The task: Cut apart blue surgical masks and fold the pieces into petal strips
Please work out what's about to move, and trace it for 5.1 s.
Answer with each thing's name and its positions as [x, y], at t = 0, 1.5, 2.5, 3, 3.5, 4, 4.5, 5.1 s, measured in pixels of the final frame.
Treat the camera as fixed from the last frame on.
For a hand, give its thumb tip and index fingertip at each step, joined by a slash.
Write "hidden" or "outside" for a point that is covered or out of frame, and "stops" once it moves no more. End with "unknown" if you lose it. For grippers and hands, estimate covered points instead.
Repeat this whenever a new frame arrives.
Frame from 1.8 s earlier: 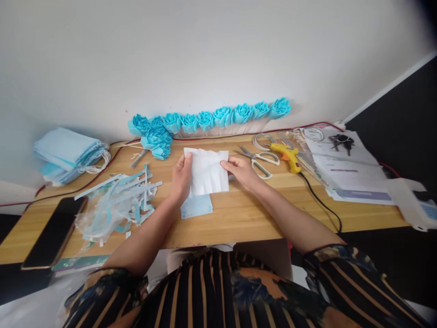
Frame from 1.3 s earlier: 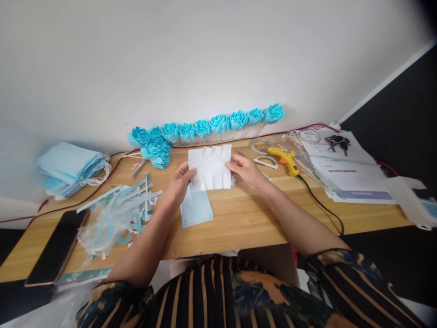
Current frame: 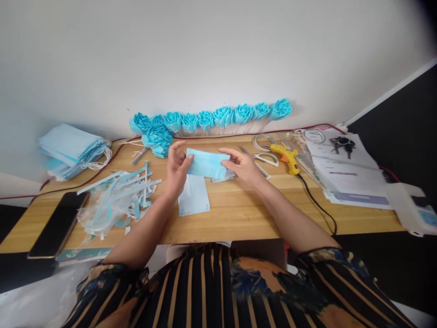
blue and white mask piece: [208, 164] [215, 166] [220, 163] [220, 164] [220, 161] [219, 164] [218, 160] [204, 152]
left hand: [195, 154]/[187, 143] [213, 168]/[208, 176] [207, 164]/[209, 168] [208, 164]/[209, 167] [209, 164]/[207, 168] [207, 165]/[207, 162] [222, 154]/[221, 154] [197, 139]/[198, 148]
right hand: [221, 162]/[217, 151] [217, 150]/[219, 154] [234, 147]/[233, 152] [234, 147]/[233, 151] [235, 147]/[234, 150] [233, 149]/[230, 150] [217, 151]/[217, 138] [209, 170]/[206, 160]

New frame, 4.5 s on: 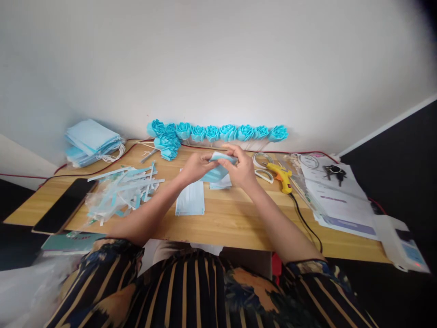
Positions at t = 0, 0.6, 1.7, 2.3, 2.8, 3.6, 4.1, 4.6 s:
blue and white mask piece: [218, 168] [207, 160] [224, 175] [218, 160] [223, 166] stops
left hand: [223, 163]/[222, 163] [203, 147]/[202, 155] [225, 170]/[218, 176] [206, 154]/[204, 157] [213, 160]/[212, 159] [213, 157]/[210, 151] stops
right hand: [218, 159]/[220, 149] [209, 176]/[208, 167] [229, 160]/[229, 163] [230, 159]/[228, 158] [235, 156]/[235, 162] [245, 155]/[241, 164] stops

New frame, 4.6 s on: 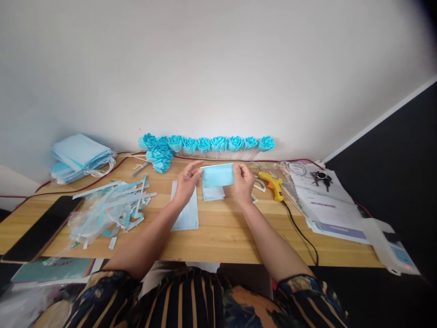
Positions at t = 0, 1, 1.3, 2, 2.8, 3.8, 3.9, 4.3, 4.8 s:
blue and white mask piece: [218, 175] [213, 183] [212, 190] [208, 167] [208, 172] [205, 172] [205, 171] [210, 177] [214, 181]
left hand: [204, 169]/[204, 162] [208, 170]/[209, 157] [219, 178]/[216, 179] [203, 154]/[199, 167] [199, 158]/[197, 170] [196, 160]/[193, 172] [196, 160]/[194, 172] [205, 163]/[203, 172] [215, 170]/[211, 172]
right hand: [236, 164]/[233, 172] [223, 171]/[219, 173] [215, 173]/[214, 167] [210, 181]/[213, 184] [211, 167]/[212, 175] unknown

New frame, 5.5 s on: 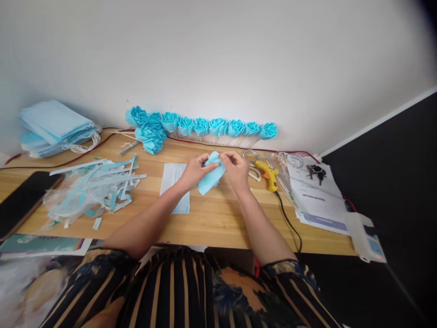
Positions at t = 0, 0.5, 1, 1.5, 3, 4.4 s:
blue and white mask piece: [212, 174] [209, 166] [205, 159] [196, 156] [212, 170] [212, 176]
left hand: [220, 164]/[213, 165] [212, 155]/[207, 157] [205, 150]/[201, 153] [195, 144]/[193, 145] [211, 155]/[209, 161] [218, 166]/[217, 166]
right hand: [222, 154]/[222, 157] [217, 156]/[218, 167] [202, 166]/[208, 179] [198, 174]/[205, 183] [221, 155]/[219, 152] [216, 161]/[212, 165]

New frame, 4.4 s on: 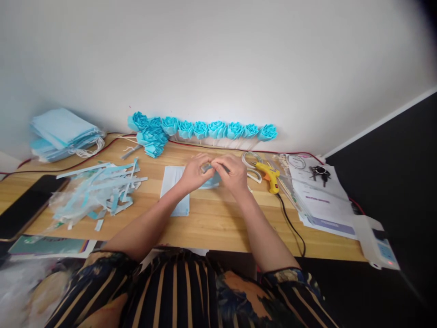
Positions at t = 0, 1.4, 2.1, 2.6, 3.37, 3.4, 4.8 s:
blue and white mask piece: [210, 177] [195, 159] [212, 177] [227, 164] [212, 172] [212, 172] [207, 170]
left hand: [217, 168]/[216, 167] [188, 146]/[187, 155] [215, 163]/[213, 169] [217, 165]/[215, 166] [215, 164]/[212, 166] [215, 163]/[211, 166] [204, 155]/[203, 159]
right hand: [214, 162]/[211, 166] [192, 178]/[193, 166] [217, 157]/[216, 160] [244, 146]/[242, 151] [217, 158]/[216, 156] [218, 158]/[217, 153] [214, 158]/[215, 168]

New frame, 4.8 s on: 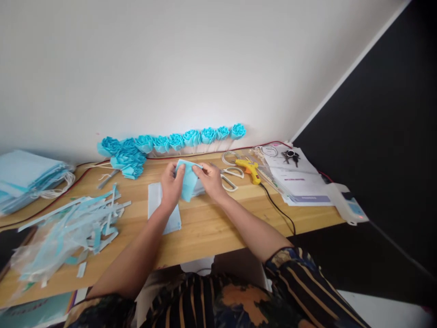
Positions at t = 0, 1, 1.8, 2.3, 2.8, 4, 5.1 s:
blue and white mask piece: [189, 179] [194, 182] [197, 185] [185, 172] [179, 167] [192, 178] [188, 174]
left hand: [183, 165]/[183, 169] [197, 170]/[192, 170] [202, 174]/[198, 176] [184, 163]/[184, 163] [172, 159]/[175, 166] [187, 165]/[188, 172] [181, 163]/[184, 170]
right hand: [193, 166]/[196, 175] [196, 165]/[195, 166] [195, 166]/[195, 167] [193, 164]/[192, 170] [186, 180]/[194, 185] [197, 164]/[203, 177] [192, 171]/[198, 183]

